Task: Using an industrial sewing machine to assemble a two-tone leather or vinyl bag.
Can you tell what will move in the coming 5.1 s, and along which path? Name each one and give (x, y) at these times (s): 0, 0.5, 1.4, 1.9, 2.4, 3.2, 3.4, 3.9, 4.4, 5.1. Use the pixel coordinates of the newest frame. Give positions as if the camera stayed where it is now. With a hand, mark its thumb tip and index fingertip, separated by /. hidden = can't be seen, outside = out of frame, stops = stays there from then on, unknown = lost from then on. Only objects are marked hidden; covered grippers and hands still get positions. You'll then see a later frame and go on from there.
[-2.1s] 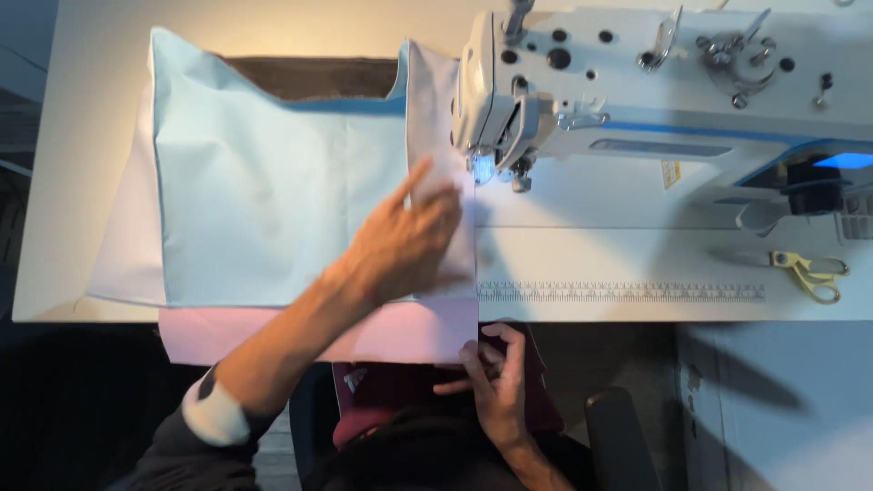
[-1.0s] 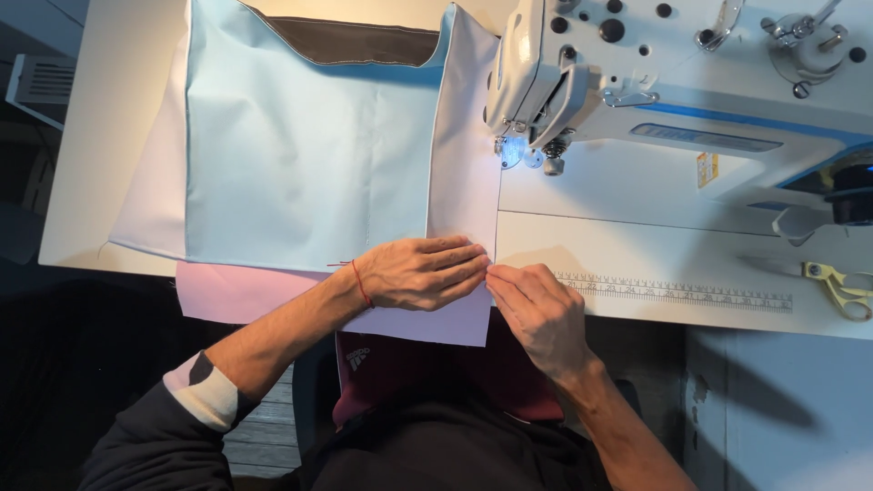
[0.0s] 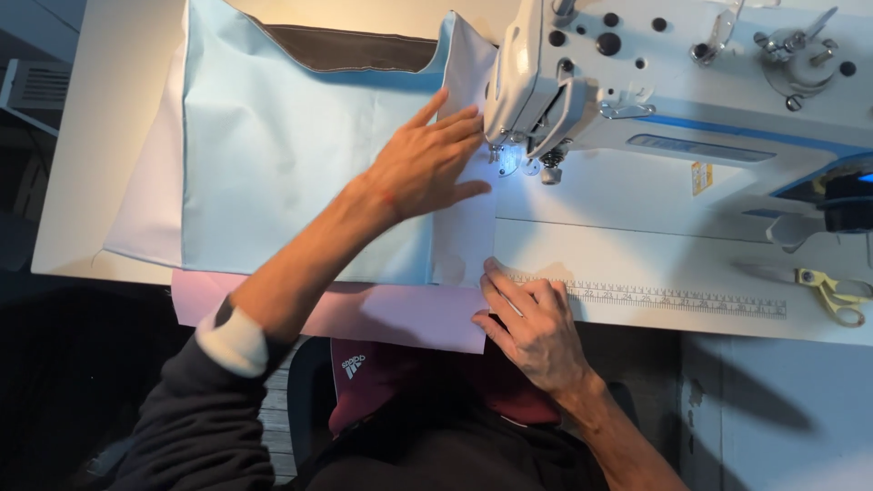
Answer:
light blue and pink vinyl bag: (322, 188) (322, 178) (324, 166) (315, 159) (317, 168) (333, 163) (329, 162) (327, 160) (328, 154) (326, 144)
left hand: (484, 192)/(481, 143) (494, 174)/(494, 109) (502, 189)/(494, 91) (489, 73)/outside (470, 90)/(471, 87) (514, 115)/(521, 99) (514, 109)/(521, 93) (514, 92)/(523, 77) (515, 81)/(524, 68) (509, 80)/(516, 73)
right hand: (478, 322)/(484, 285) (474, 317)/(485, 279) (471, 306)/(485, 262) (476, 305)/(483, 263) (477, 309)/(490, 270) (467, 316)/(476, 266) (466, 314)/(479, 264) (474, 308)/(485, 261) (474, 303)/(488, 255) (463, 301)/(486, 252)

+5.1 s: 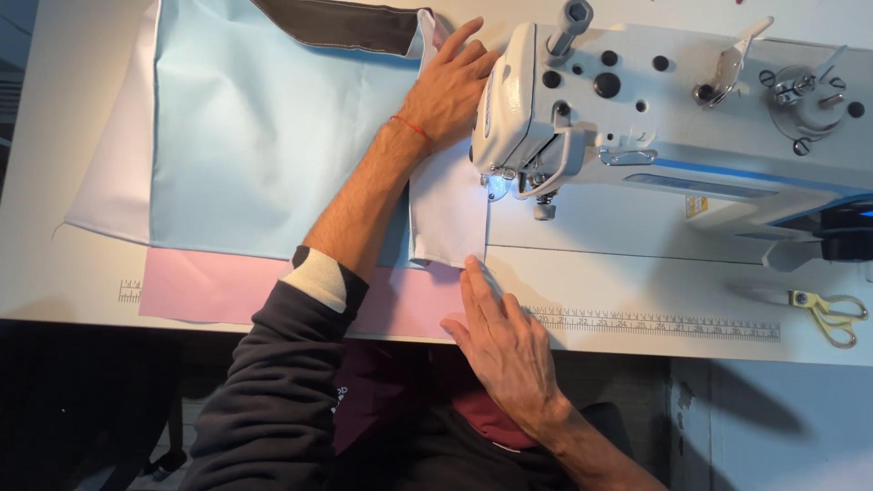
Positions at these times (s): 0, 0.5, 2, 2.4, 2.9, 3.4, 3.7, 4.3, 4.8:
light blue and pink vinyl bag: (297, 161) (292, 157) (296, 134) (297, 126) (306, 118) (305, 119) (311, 117) (311, 109) (313, 101)
left hand: (494, 85)/(501, 78) (499, 87)/(502, 78) (501, 65)/(483, 67) (507, 63)/(497, 59) (499, 85)/(496, 73) (446, 240)/(468, 228) (450, 244)/(474, 230) (459, 254)/(471, 223) (460, 245)/(475, 211)
right hand: (447, 325)/(469, 274) (446, 323)/(462, 270) (451, 301)/(465, 250) (450, 294)/(465, 244) (453, 289)/(468, 248) (462, 292)/(477, 257) (459, 292)/(476, 255) (455, 290)/(476, 243) (452, 284)/(477, 233)

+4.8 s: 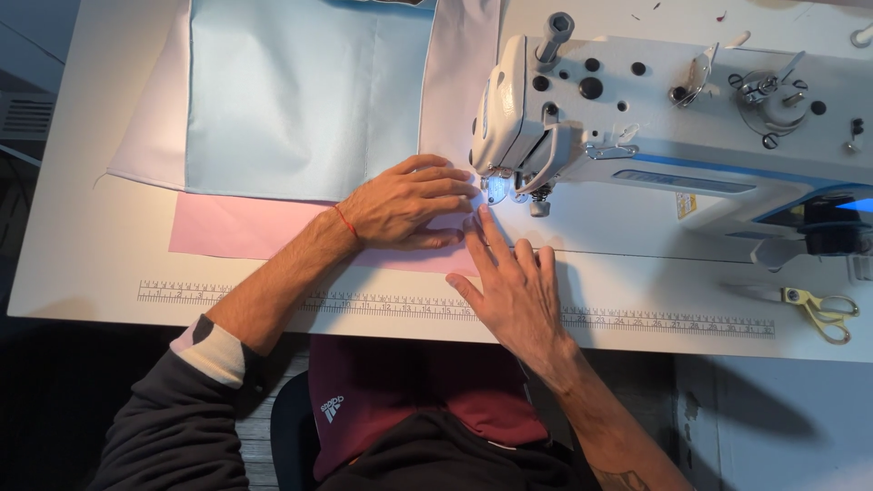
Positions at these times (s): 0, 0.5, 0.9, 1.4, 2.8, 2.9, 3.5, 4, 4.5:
light blue and pink vinyl bag: (316, 106) (315, 97) (315, 94) (312, 96) (300, 99) (300, 97) (290, 110) stops
white sewing thread: hidden hidden hidden hidden hidden hidden hidden (485, 183) (467, 188)
left hand: (458, 241)/(471, 208) (458, 231)/(464, 203) (459, 228)/(465, 199) (457, 227)/(465, 195) (453, 218)/(461, 189) (453, 219)/(459, 191) (489, 200)/(480, 184) (480, 197)/(486, 185) (463, 213)/(463, 205)
right hand: (451, 279)/(474, 230) (445, 279)/(474, 224) (445, 281)/(477, 220) (471, 315)/(490, 256) (691, 281)/(759, 261) (692, 278)/(757, 257) (698, 290)/(742, 271) (695, 282)/(737, 270) (697, 282)/(735, 270)

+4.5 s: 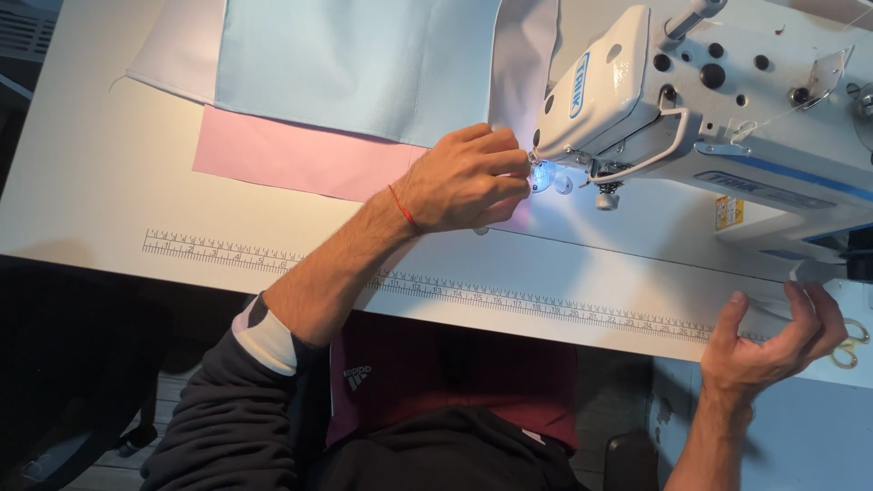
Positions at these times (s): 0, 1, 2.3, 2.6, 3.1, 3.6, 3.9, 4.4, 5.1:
white sewing thread: (532, 173) (527, 295) (578, 195) (580, 198) (573, 181) (535, 190) (536, 230) (551, 222) (572, 210)
left hand: (522, 199)/(524, 190) (505, 310)/(516, 297) (549, 208)/(578, 194) (522, 180)/(535, 171) (562, 187)/(542, 173) (523, 196)/(526, 184) (527, 245)/(525, 236) outside (623, 4)/(555, 79)
right hand: (738, 299)/(782, 292) (562, 294)/(567, 268) (567, 211)/(568, 243) (588, 203)/(582, 231) (562, 190)/(562, 195) (562, 195)/(560, 185) (572, 200)/(566, 186) (576, 237)/(570, 212) (564, 220)/(551, 235)

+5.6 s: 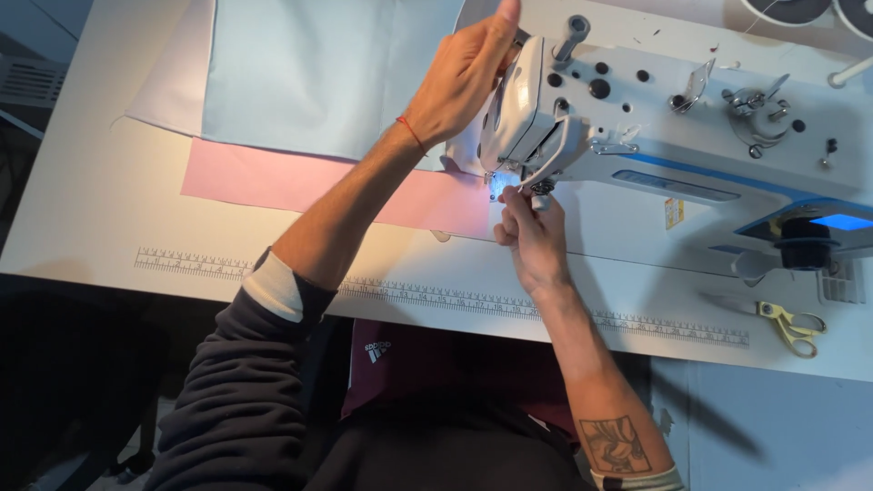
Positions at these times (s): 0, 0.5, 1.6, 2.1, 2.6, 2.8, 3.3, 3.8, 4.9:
white sewing thread: (506, 190) (498, 198) (497, 166) (497, 166) (500, 164) (507, 163) (471, 234) (465, 338) (454, 307)
left hand: (508, 19)/(507, 71) (496, 179)/(468, 189) (487, 166)/(492, 190) (486, 168)/(489, 189) (489, 165)/(497, 189) (500, 171)/(506, 190) (463, 242)/(453, 242) (452, 361)/(443, 345) (451, 291)/(458, 311)
right hand: (509, 193)/(514, 205) (500, 203)/(510, 209) (578, 213)/(580, 199) (678, 130)/(686, 126) (802, 80)/(777, 97) outside/(837, 114) (744, 203)/(739, 200) (617, 211)/(635, 194) (445, 401)/(437, 378)

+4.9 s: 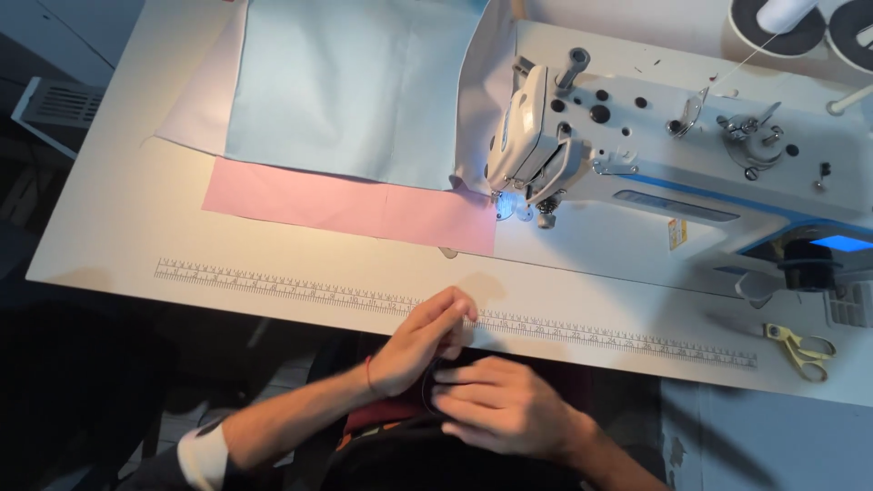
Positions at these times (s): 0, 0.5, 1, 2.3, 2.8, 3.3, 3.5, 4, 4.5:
white sewing thread: (464, 316) (435, 345) (448, 346) (503, 266) (483, 264) (494, 280) (490, 288) (481, 312) (484, 338)
left hand: (462, 301)/(468, 321) (427, 330)/(401, 360) (468, 410)/(459, 397) (500, 276)/(501, 266) (472, 288)/(480, 266) (487, 293)/(487, 281) (483, 301)/(482, 288) (473, 329)/(479, 311) (473, 354)/(479, 339)
right hand: (452, 410)/(446, 386) (442, 350)/(466, 352) (424, 320)/(450, 314) (439, 358)/(453, 335) (774, 417)/(810, 363) (754, 364)/(764, 329) (748, 353)/(754, 319) (758, 378)/(756, 346) (792, 420)/(784, 376)

